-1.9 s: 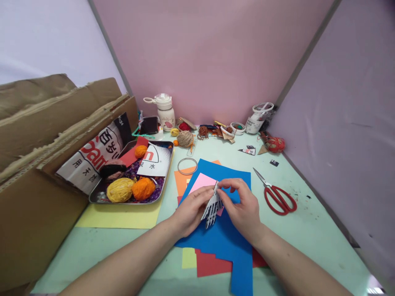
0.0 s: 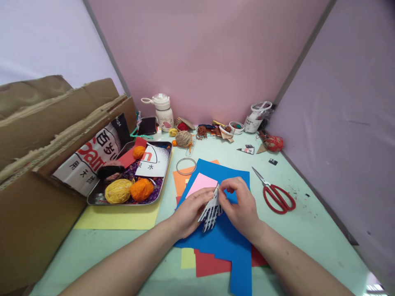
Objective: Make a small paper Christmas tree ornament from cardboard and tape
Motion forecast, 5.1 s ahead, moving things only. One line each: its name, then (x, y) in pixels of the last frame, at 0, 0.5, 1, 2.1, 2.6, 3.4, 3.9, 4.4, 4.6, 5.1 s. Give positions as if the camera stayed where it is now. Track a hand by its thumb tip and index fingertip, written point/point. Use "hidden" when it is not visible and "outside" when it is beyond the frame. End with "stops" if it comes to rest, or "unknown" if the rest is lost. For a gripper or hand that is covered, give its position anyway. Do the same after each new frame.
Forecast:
white and black cardboard tree ornament: (212, 209) (210, 206) (207, 208) (211, 202) (211, 202) (211, 202) (209, 202) (210, 201) (210, 201) (213, 203)
left hand: (215, 193)/(222, 190) (214, 192)/(221, 187) (209, 189)/(220, 198) (216, 198)/(219, 185) (216, 198)/(219, 185) (215, 196)/(217, 182) (212, 194)/(214, 180) (213, 195)/(215, 180) (213, 195)/(215, 181) (217, 201)/(220, 185)
right hand: (223, 190)/(222, 192) (223, 193)/(215, 187) (223, 192)/(216, 192) (219, 189)/(218, 190) (217, 189)/(218, 191) (221, 188)/(217, 185) (220, 192)/(213, 181) (221, 193)/(214, 185) (220, 193)/(214, 187) (221, 189)/(220, 192)

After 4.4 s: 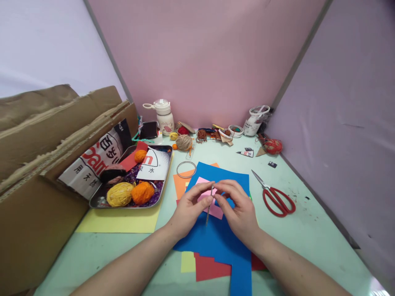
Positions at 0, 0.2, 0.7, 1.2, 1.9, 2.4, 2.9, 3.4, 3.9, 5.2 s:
white and black cardboard tree ornament: (210, 204) (209, 204) (212, 206) (213, 207) (212, 211) (210, 221) (208, 224) (208, 221) (209, 222) (209, 210)
left hand: (212, 198)/(214, 183) (212, 198)/(214, 184) (217, 204)/(219, 188) (217, 206)/(221, 190) (213, 198)/(220, 195) (214, 201)/(223, 208) (214, 203)/(224, 212) (213, 203)/(223, 210) (214, 204)/(222, 211) (212, 198)/(216, 189)
right hand: (220, 196)/(213, 188) (220, 195)/(213, 190) (220, 192)/(219, 195) (220, 195)/(223, 199) (222, 194)/(221, 184) (222, 200)/(224, 188) (222, 204)/(222, 192) (222, 201)/(222, 190) (220, 203)/(221, 190) (219, 196)/(214, 191)

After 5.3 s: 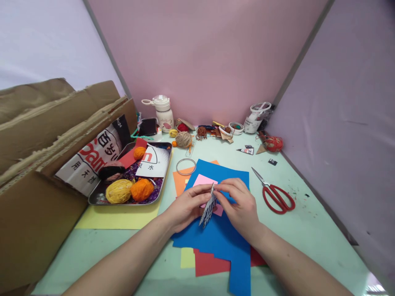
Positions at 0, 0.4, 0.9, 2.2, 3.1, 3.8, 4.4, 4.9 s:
white and black cardboard tree ornament: (209, 206) (208, 207) (208, 207) (207, 203) (207, 204) (207, 204) (207, 204) (200, 190)
left hand: (212, 195)/(217, 187) (213, 197)/(218, 188) (213, 196)/(218, 188) (212, 194)/(214, 187) (211, 194)/(214, 187) (211, 193)/(214, 187) (212, 195)/(214, 187) (196, 177)/(201, 172)
right hand: (218, 193)/(214, 189) (217, 192)/(215, 190) (218, 193)/(214, 189) (220, 192)/(216, 188) (220, 192)/(217, 188) (219, 192)/(217, 191) (220, 191)/(218, 193) (227, 196)/(228, 200)

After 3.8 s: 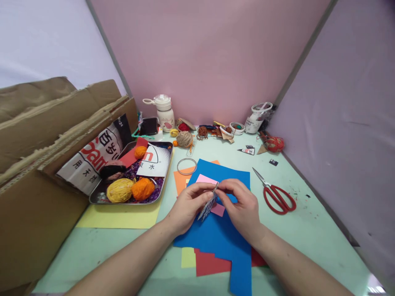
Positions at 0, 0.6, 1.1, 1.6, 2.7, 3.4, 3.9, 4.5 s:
white and black cardboard tree ornament: (208, 204) (209, 204) (201, 189) (200, 190) (209, 199) (210, 204) (210, 203) (208, 197)
left hand: (213, 193)/(215, 187) (213, 195)/(215, 187) (197, 177)/(202, 172) (195, 174)/(209, 177) (205, 184)/(215, 186) (210, 188)/(216, 183) (213, 192)/(218, 186) (213, 199)/(221, 191)
right hand: (220, 192)/(219, 191) (221, 191)/(219, 193) (229, 196)/(230, 200) (280, 158)/(278, 159) (221, 187)/(217, 184) (223, 185)/(219, 186) (223, 187)/(220, 188) (225, 189)/(222, 190)

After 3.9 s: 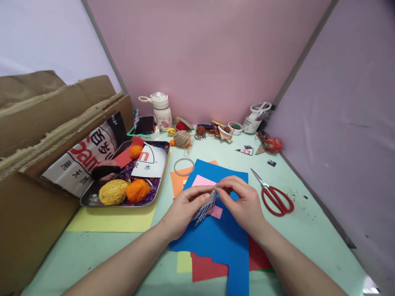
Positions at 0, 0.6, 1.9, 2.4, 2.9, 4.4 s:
white and black cardboard tree ornament: (207, 206) (205, 200) (207, 198) stops
right hand: (221, 189)/(217, 190) (223, 192)/(219, 193) (223, 191)/(222, 195) (225, 191)/(225, 196) (222, 187)/(219, 187) (221, 190)/(219, 188)

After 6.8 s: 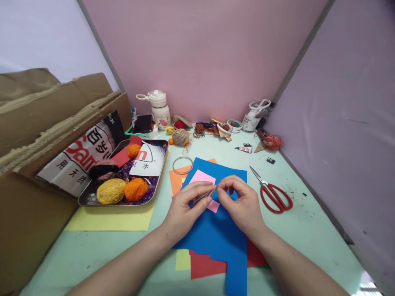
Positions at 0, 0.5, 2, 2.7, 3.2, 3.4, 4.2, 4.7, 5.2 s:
white and black cardboard tree ornament: (205, 196) (206, 199) (206, 197) (207, 195) (207, 195) (207, 195) (208, 196) (207, 203) (206, 204)
left hand: (210, 198)/(217, 189) (212, 202)/(219, 191) (211, 200)/(217, 189) (211, 197)/(216, 187) (211, 198)/(216, 188) (212, 198)/(216, 188) (212, 199)/(216, 189) (206, 190)/(211, 183) (208, 191)/(212, 184)
right hand: (221, 189)/(220, 193) (223, 191)/(223, 195) (221, 189)/(221, 193) (219, 188)/(214, 183) (220, 187)/(215, 185) (220, 187)/(214, 185) (220, 189)/(215, 186) (222, 185)/(218, 181) (220, 189)/(215, 184)

